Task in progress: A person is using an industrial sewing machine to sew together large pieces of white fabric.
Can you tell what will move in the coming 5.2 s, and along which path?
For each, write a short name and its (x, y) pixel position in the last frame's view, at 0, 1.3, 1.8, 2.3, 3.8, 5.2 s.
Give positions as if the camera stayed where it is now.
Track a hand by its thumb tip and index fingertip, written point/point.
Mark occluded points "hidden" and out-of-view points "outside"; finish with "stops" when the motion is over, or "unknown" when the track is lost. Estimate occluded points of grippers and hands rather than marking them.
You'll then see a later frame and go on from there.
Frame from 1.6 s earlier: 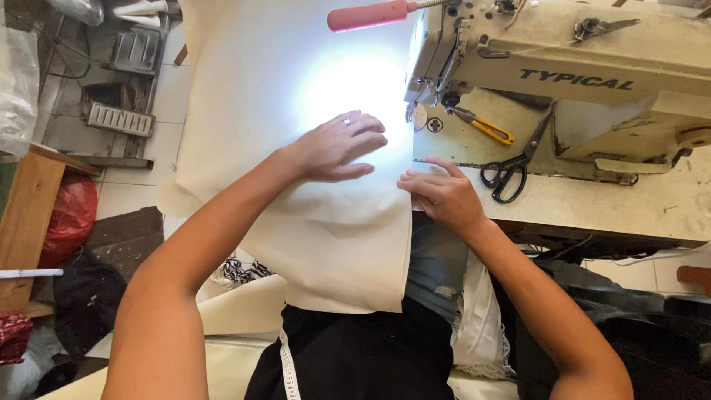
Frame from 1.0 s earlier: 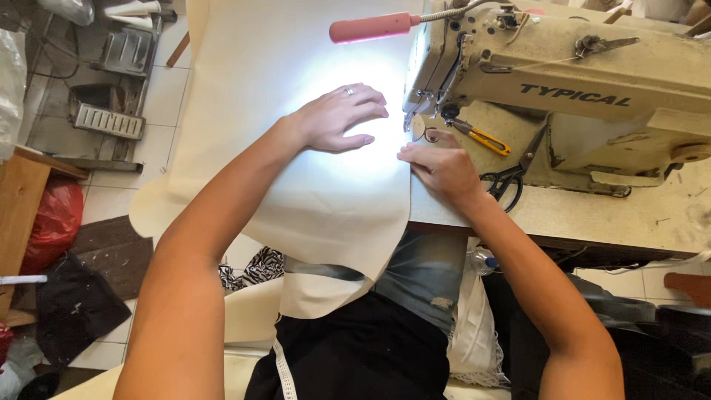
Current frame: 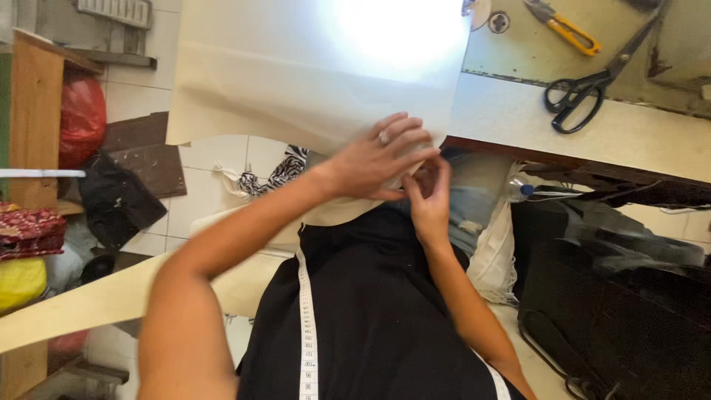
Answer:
large white fabric panel: (317, 64) (334, 69) (327, 66) (327, 52) (318, 83) (316, 49)
long white fabric strip: (331, 211) (298, 205) (319, 207) (325, 200) (385, 221) (370, 227)
left hand: (409, 191)/(437, 149) (408, 211)/(397, 202) (126, 142)/(170, 118) (47, 94)/(3, 101) (413, 296)/(371, 266) (423, 163)/(412, 155)
right hand: (409, 173)/(432, 152) (428, 163)/(422, 157) (429, 165)/(423, 159) (425, 158)/(421, 156) (433, 168)/(428, 167) (443, 94)/(431, 91)

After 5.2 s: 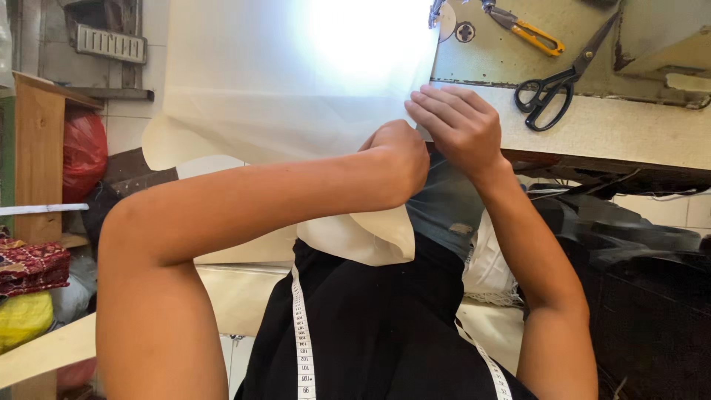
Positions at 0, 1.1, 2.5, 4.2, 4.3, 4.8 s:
large white fabric panel: (294, 76) (289, 44) outside (296, 2) (291, 24) (300, 44)
long white fabric strip: (361, 239) (355, 239) (354, 234) (362, 235) (362, 227) (360, 217)
left hand: (408, 174)/(397, 166) (389, 114)/(414, 78) (397, 58)/(419, 27) (412, 107)/(421, 70) (404, 146)/(421, 90) (418, 111)/(414, 108)
right hand: (415, 109)/(404, 106) (418, 139)/(408, 133) (431, 73)/(423, 73) outside (595, 62)/(646, 32) (429, 125)/(425, 122)

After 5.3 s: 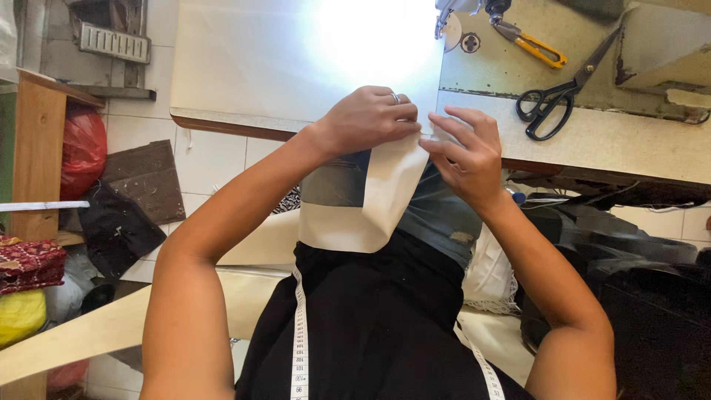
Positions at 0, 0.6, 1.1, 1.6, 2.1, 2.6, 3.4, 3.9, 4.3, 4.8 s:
large white fabric panel: (302, 56) (302, 55) (302, 52) (304, 37) (299, 17) outside outside outside outside outside
long white fabric strip: (361, 226) (360, 227) (357, 229) (357, 223) (347, 207) (346, 185) (344, 181) stops
yellow thread snips: (531, 46) (531, 46) (531, 46) (531, 46) (531, 46) (531, 46) (531, 46) (531, 46) (531, 46) (498, 27)
left hand: (416, 125)/(412, 128) (412, 127)/(413, 128) (406, 142)/(407, 132) (401, 141)/(414, 129) (404, 104)/(418, 91) (413, 62)/(425, 50) (427, 43)/(424, 43) (427, 37)/(424, 36) (432, 37)/(427, 36) (425, 26)/(424, 27)
right hand: (425, 141)/(421, 142) (422, 147)/(418, 148) (423, 148)/(419, 149) (425, 142)/(424, 143) (433, 107)/(432, 109) (438, 75)/(435, 69) (439, 66)/(433, 61) (441, 61)/(435, 52) (452, 62)/(452, 43) (499, 34)/(507, 38)

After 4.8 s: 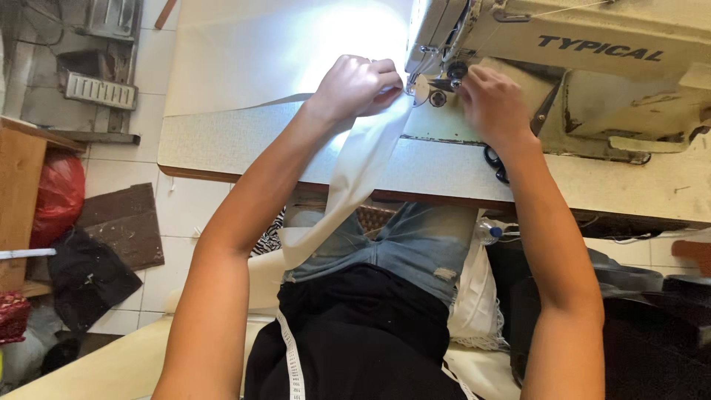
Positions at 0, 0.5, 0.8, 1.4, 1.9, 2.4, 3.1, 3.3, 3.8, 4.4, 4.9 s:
large white fabric panel: (283, 47) (283, 41) (281, 40) (281, 39) (299, 51) (265, 43) (283, 170) (280, 174) (299, 181) (303, 185) (284, 179)
long white fabric strip: (328, 220) (327, 218) (327, 218) (326, 220) (301, 241) (306, 233) (211, 376) (226, 353) (251, 353) (254, 350) (236, 350)
yellow thread snips: (458, 86) (445, 86) (445, 85) (445, 85) (484, 90) stops
left hand: (396, 84)/(395, 85) (391, 78)/(394, 82) (391, 80)/(393, 82) (392, 80)/(393, 83) (289, 92)/(313, 78) (149, 122)/(159, 121) (376, 311)/(375, 302) (389, 172)/(384, 146) (396, 104)/(387, 87) (391, 130)/(360, 95) (400, 138)/(378, 80)
right hand: (460, 90)/(468, 93) (431, 94)/(464, 100) (432, 92)/(458, 96) (433, 90)/(440, 82) (371, 230)/(370, 229) (342, 215)/(340, 200) (396, 236)/(378, 252) (389, 237)/(380, 242) (372, 249)/(366, 238) (385, 265)/(381, 245) (371, 263)/(374, 267)

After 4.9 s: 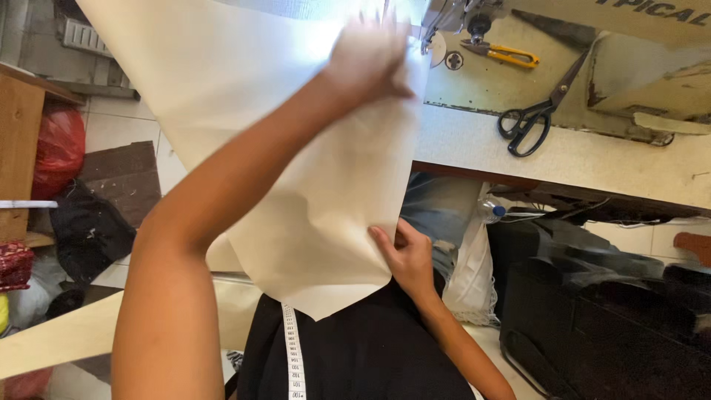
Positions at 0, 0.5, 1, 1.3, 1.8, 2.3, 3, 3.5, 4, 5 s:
large white fabric panel: (289, 139) (278, 127) (271, 127) (271, 128) (275, 132) (283, 135) (275, 110) (303, 106) (307, 116) (298, 131)
left hand: (413, 103)/(393, 35) (374, 157)/(380, 171) (372, 149)/(377, 168) (381, 153)/(384, 171) (400, 109)/(408, 96) (404, 107)/(411, 90) (408, 54)/(421, 35) (415, 51)/(429, 33) (411, 53)/(424, 29) (369, 250)/(360, 192)
right hand: (374, 230)/(376, 235) (436, 96)/(435, 76) (420, 72)/(416, 59) (418, 79)/(413, 66) (413, 143)/(404, 140) (417, 130)/(411, 128) (426, 76)/(419, 72) (586, 71)/(567, 72) unknown

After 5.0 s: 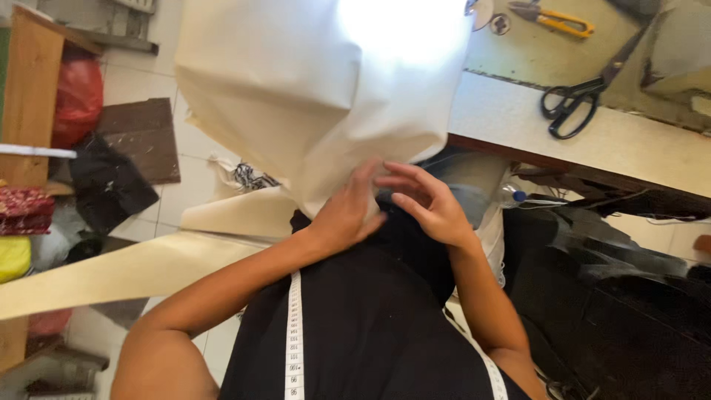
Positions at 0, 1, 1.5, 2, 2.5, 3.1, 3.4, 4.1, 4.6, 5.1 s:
large white fabric panel: (322, 89) (321, 106) (329, 106) (332, 86) (328, 55) (328, 67) (329, 68) (326, 73) (326, 72) (327, 49)
left hand: (385, 221)/(382, 160) (354, 199)/(346, 192) (404, 258)/(393, 252) (445, 190)/(374, 184) (407, 133)/(355, 140) (387, 153)/(380, 172) (388, 158)/(383, 181) (452, 124)/(444, 114) (428, 92)/(444, 74) (434, 61)/(454, 42)
right hand: (395, 196)/(389, 165) (405, 204)/(399, 194) (427, 222)/(414, 235) (397, 213)/(399, 228) (469, 40)/(469, 17) (463, 31)/(459, 30) (461, 38)/(459, 33) (450, 119)/(443, 111) (460, 110)/(446, 111) (472, 79)/(454, 80)

